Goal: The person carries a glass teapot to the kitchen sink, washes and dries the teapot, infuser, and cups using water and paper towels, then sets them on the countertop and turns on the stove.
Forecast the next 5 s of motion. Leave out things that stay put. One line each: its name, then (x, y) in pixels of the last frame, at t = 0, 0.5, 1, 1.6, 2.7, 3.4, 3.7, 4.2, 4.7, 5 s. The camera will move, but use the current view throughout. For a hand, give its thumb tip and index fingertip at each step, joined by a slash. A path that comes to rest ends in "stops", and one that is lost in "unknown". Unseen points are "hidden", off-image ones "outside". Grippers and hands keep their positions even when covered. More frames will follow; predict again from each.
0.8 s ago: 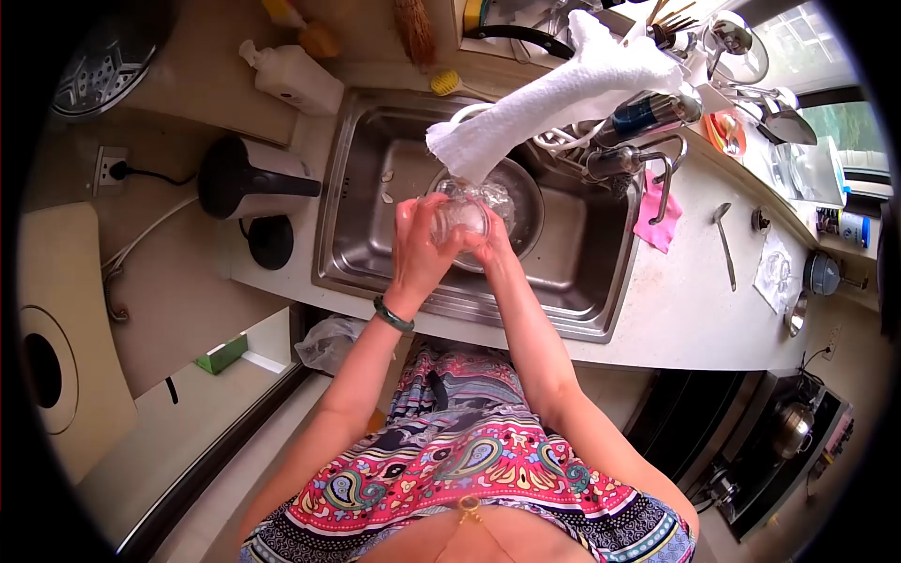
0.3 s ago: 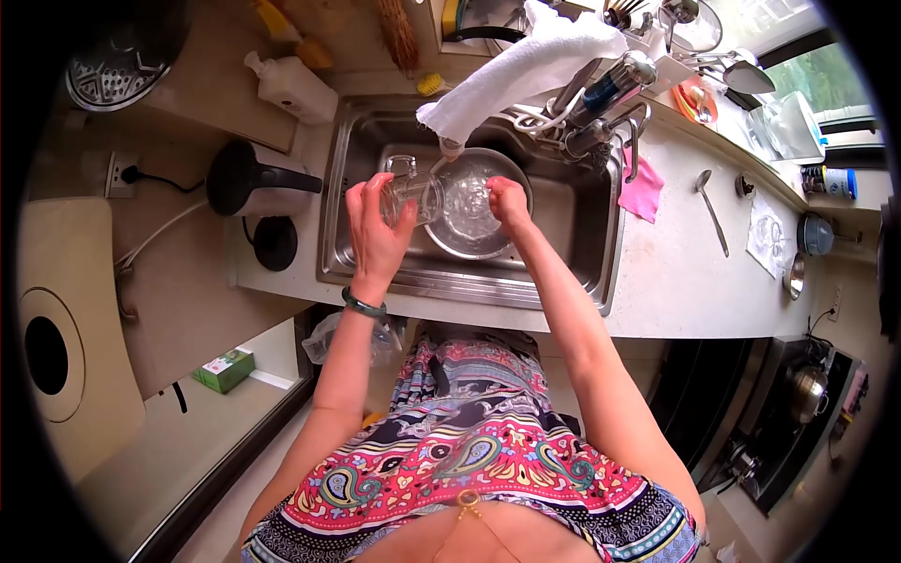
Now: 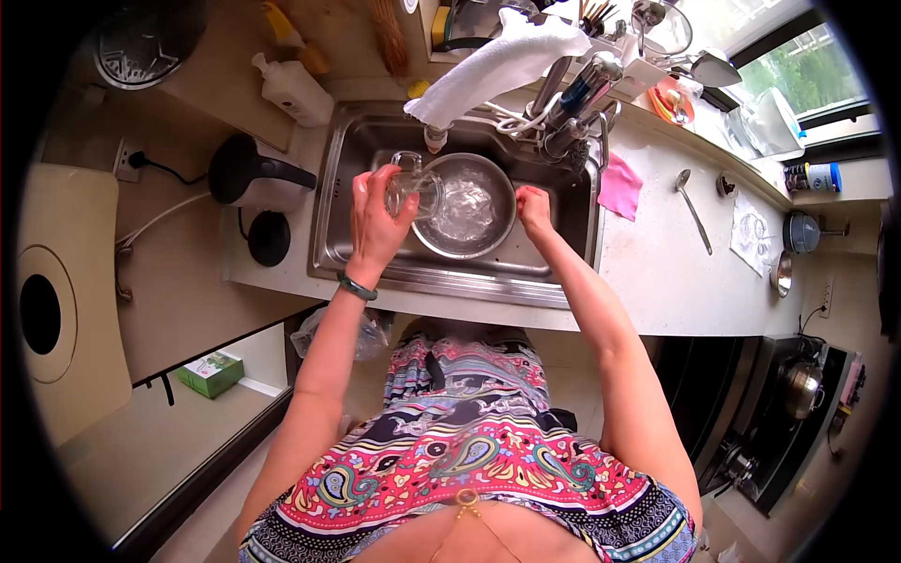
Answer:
clear glass teapot with handle: (412, 191) (430, 221) (408, 228) (377, 227) (371, 225) hidden hidden hidden (398, 225) (439, 219)
small white cloth: (497, 198) (531, 204) (522, 193) (537, 163) (564, 145) (586, 129) stops
left hand: (410, 196)/(395, 169) (425, 219)/(402, 196) (404, 223)/(379, 199) (370, 222)/(350, 197) (371, 223)/(351, 199) (382, 221)/(375, 196) (392, 214)/(384, 188) (390, 223)/(383, 207) (403, 219)/(392, 203) (408, 215)/(415, 194)
right hand: (519, 190)/(515, 200) (540, 195)/(533, 198) (539, 195)/(537, 188) (531, 149)/(539, 149) (592, 102)/(588, 100) (640, 152)/(639, 147) (568, 225)/(564, 225) (516, 257)/(511, 241) (530, 271)/(514, 268) (663, 296)/(629, 299)

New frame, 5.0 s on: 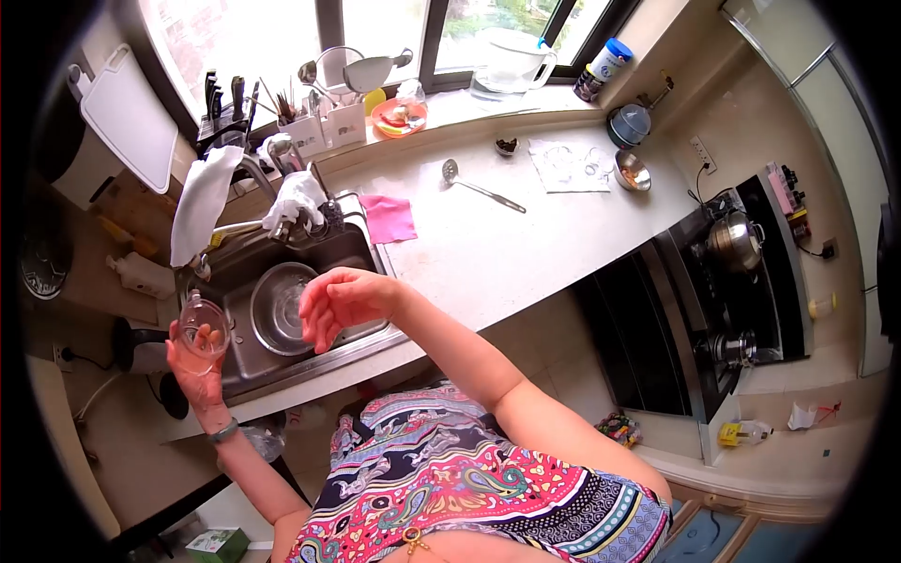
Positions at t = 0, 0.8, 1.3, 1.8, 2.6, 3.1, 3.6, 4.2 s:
clear glass teapot with handle: (204, 328) (375, 292) (514, 219) (521, 141) (526, 117) (524, 120) (516, 107) (528, 98)
white water filter pitcher with blue lid flap: (508, 62) (508, 62) (508, 62) (508, 62) (508, 62) (508, 62) (504, 53) (470, 60)
left hand: (181, 333)/(186, 319) (333, 300)/(357, 292) (463, 223)/(489, 228) (469, 212)/(487, 210) (523, 162)/(488, 132) (526, 169)/(491, 145) (524, 154)/(490, 139) (529, 141)/(500, 119)
right hand: (318, 295)/(301, 314) (422, 296)/(409, 277) (517, 224)/(514, 215) (524, 154)/(520, 162) (522, 132)/(521, 144) (574, 51)/(555, 59) (554, 32)/(551, 47) (514, 36)/(513, 50)

